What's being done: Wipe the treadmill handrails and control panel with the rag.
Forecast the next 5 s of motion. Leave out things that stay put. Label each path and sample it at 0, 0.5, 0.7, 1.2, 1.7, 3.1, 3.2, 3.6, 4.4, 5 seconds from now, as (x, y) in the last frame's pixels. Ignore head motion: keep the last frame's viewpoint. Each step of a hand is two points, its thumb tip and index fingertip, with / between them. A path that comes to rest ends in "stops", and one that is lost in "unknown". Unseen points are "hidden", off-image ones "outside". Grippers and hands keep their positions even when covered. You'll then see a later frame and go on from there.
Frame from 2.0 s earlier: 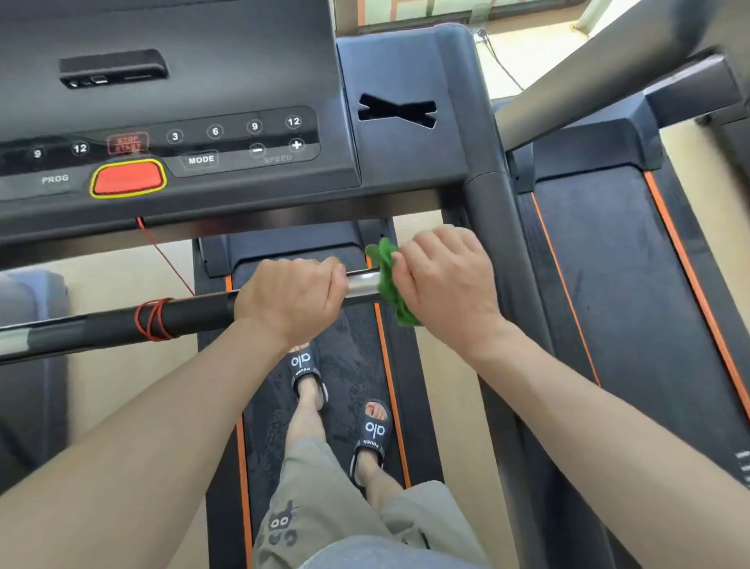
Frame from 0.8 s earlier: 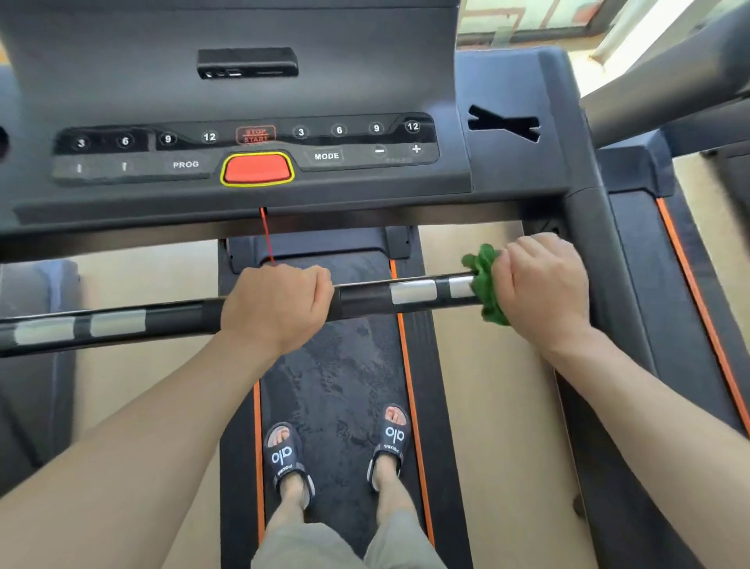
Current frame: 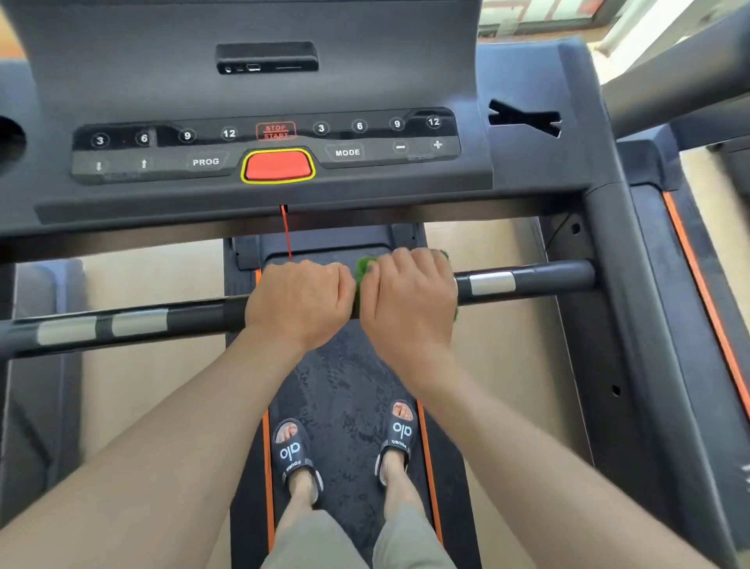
green rag: (364, 277) (508, 278) (459, 281) (399, 289) (340, 327) (159, 315) (180, 319) (143, 308) (239, 307) (203, 332)
left hand: (337, 269)/(319, 301) (327, 273)/(314, 300) (327, 268)/(316, 297) (209, 269)/(207, 294) (215, 268)/(204, 312) (100, 276)/(106, 302) (100, 276)/(105, 308) (109, 273)/(114, 304) (107, 276)/(118, 287) (77, 293)/(77, 316)
right hand: (387, 265)/(388, 290) (545, 238)/(540, 267) (490, 246)/(487, 272) (424, 273)/(423, 278) (320, 256)/(328, 280) (168, 282)/(197, 307) (188, 276)/(216, 302) (174, 297)/(168, 319) (143, 308)/(183, 311) (164, 285)/(167, 304)

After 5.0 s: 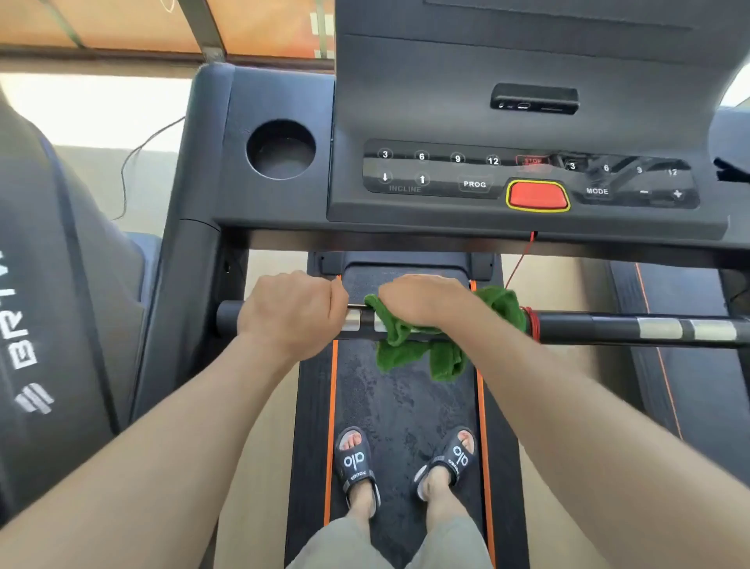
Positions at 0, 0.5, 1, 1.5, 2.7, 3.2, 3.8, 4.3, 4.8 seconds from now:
green rag: (431, 338) (394, 336) (457, 316) (339, 308) (217, 267) (272, 171) (257, 154) (204, 79) (228, 107)
left hand: (334, 286)/(314, 306) (329, 286)/(313, 305) (330, 277)/(322, 295) (157, 277)/(150, 241) (149, 270)/(158, 261) (193, 135)/(180, 138) (191, 136)/(181, 140) (190, 133)/(184, 140) (190, 141)/(187, 152)
right hand: (396, 289)/(399, 308) (379, 281)/(389, 306) (373, 322)/(383, 311) (275, 294)/(279, 311) (213, 210)/(247, 241) (283, 145)/(276, 111) (217, 61)/(209, 34) (222, 104)/(219, 72) (246, 155)/(245, 129)

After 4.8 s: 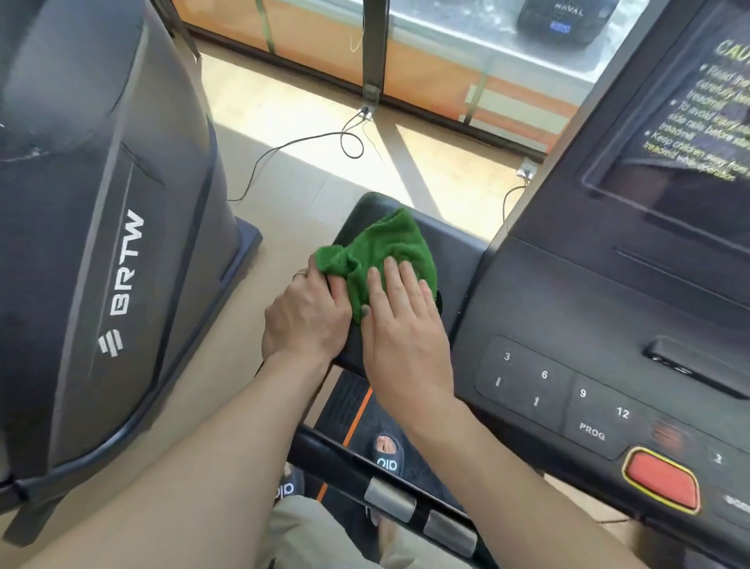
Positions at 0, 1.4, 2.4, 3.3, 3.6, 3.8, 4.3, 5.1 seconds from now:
green rag: (377, 252) (380, 284) (436, 251) (393, 288) (372, 259) (322, 266) (339, 327) (286, 354)
left hand: (332, 268)/(325, 266) (330, 263)/(323, 259) (329, 265)/(322, 259) (325, 262)/(324, 258) (303, 271)/(328, 259) (269, 312)/(311, 305) (257, 342)/(285, 321) (209, 432)/(244, 407)
right hand: (375, 304)/(382, 270) (383, 288)/(399, 311) (473, 229)/(463, 233) (396, 300)/(394, 304) (403, 225)/(403, 236) (325, 249)/(331, 264) (365, 272)/(363, 280) (306, 328)/(315, 333)

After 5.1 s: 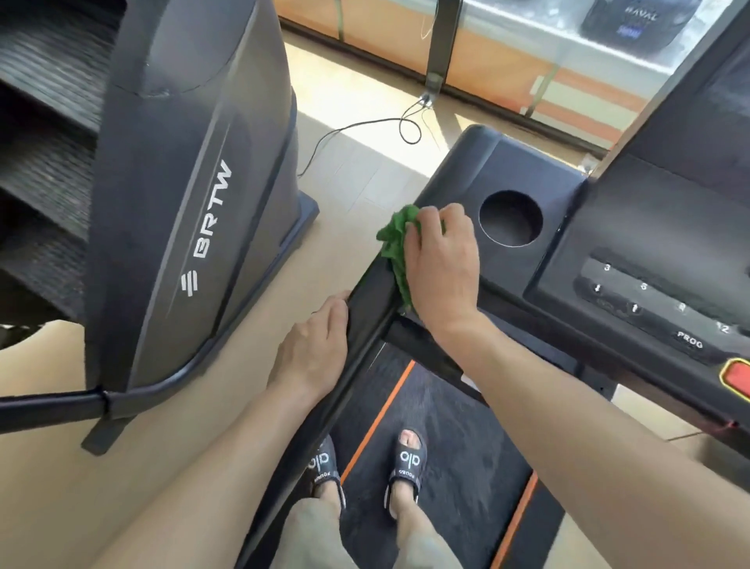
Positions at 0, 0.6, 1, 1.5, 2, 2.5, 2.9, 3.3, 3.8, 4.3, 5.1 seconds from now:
green rag: (401, 246) (366, 359) (312, 452) (337, 393) (281, 477) outside (237, 524) (237, 523) outside (265, 505) outside
left hand: (334, 301)/(353, 296) (322, 326)/(338, 304) (312, 352)/(322, 323) (310, 349)/(321, 323) (305, 360)/(318, 330) (248, 446)/(271, 402) (202, 484)/(250, 462) (193, 470)/(249, 451) (203, 467)/(247, 458) (208, 496)/(245, 462) (202, 507)/(238, 471)
right hand: (425, 222)/(428, 231) (398, 354)/(381, 363) (320, 468)/(300, 470) (351, 396)/(357, 371) (325, 446)/(337, 415) outside/(255, 550) (227, 530)/(280, 490) (184, 556)/(217, 504) outside (245, 524)/(283, 480) outside/(214, 568)

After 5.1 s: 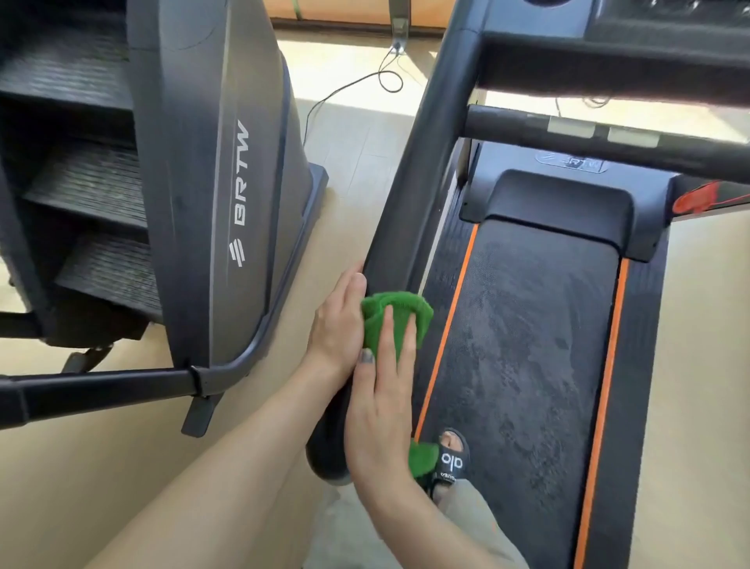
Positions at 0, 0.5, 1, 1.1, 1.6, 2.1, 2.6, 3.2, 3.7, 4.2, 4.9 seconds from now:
green rag: (396, 326) (412, 172) (360, 341) (352, 331) (346, 274) (406, 189) (356, 302) (394, 232) (374, 235) (441, 89) (490, 4)
left hand: (361, 270)/(371, 271) (333, 258)/(375, 266) (340, 255)/(359, 272) (340, 254)/(366, 279) (317, 234)/(353, 198) (398, 187)/(404, 144) (334, 327)/(369, 288) (376, 251)/(409, 240) (363, 252)/(404, 244) (428, 98)/(457, 108) (479, 3)/(496, 18)
right hand: (370, 349)/(392, 302) (387, 198)/(390, 165) (313, 405)/(338, 386) (312, 393)/(344, 383) (342, 232)/(331, 217) (408, 143)/(429, 127) (403, 243)/(432, 238) (364, 261)/(408, 261) (374, 247)/(431, 235) (397, 131)/(460, 121) (442, 19)/outside

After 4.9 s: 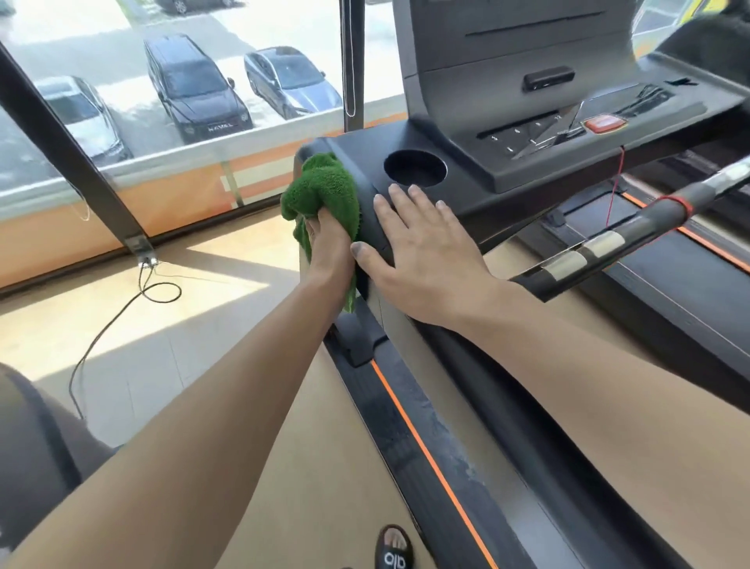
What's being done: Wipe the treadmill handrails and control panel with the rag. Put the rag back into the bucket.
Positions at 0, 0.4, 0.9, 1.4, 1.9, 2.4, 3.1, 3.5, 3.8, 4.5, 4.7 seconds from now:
green rag: (323, 199) (297, 168) (338, 140) (339, 191) (381, 262) outside (259, 547) (166, 415) (160, 358) (158, 251) (159, 222)
left hand: (321, 204)/(329, 206) (292, 161)/(307, 176) (341, 152)/(346, 148) (364, 223)/(374, 210) (397, 311)/(411, 296) (423, 547)/(416, 553) (264, 537)/(243, 506) (161, 408)/(149, 391) (153, 344)/(137, 339) (145, 236)/(129, 229) (143, 211)/(128, 204)
right hand: (360, 242)/(383, 190) (326, 208)/(353, 162) (319, 190)/(353, 164) (337, 190)/(363, 189) (386, 271)/(399, 279) (394, 506)/(409, 513) (277, 529)/(311, 527) (189, 396)/(207, 393) (171, 347)/(189, 343) (180, 235)/(188, 235) (185, 205)/(180, 207)

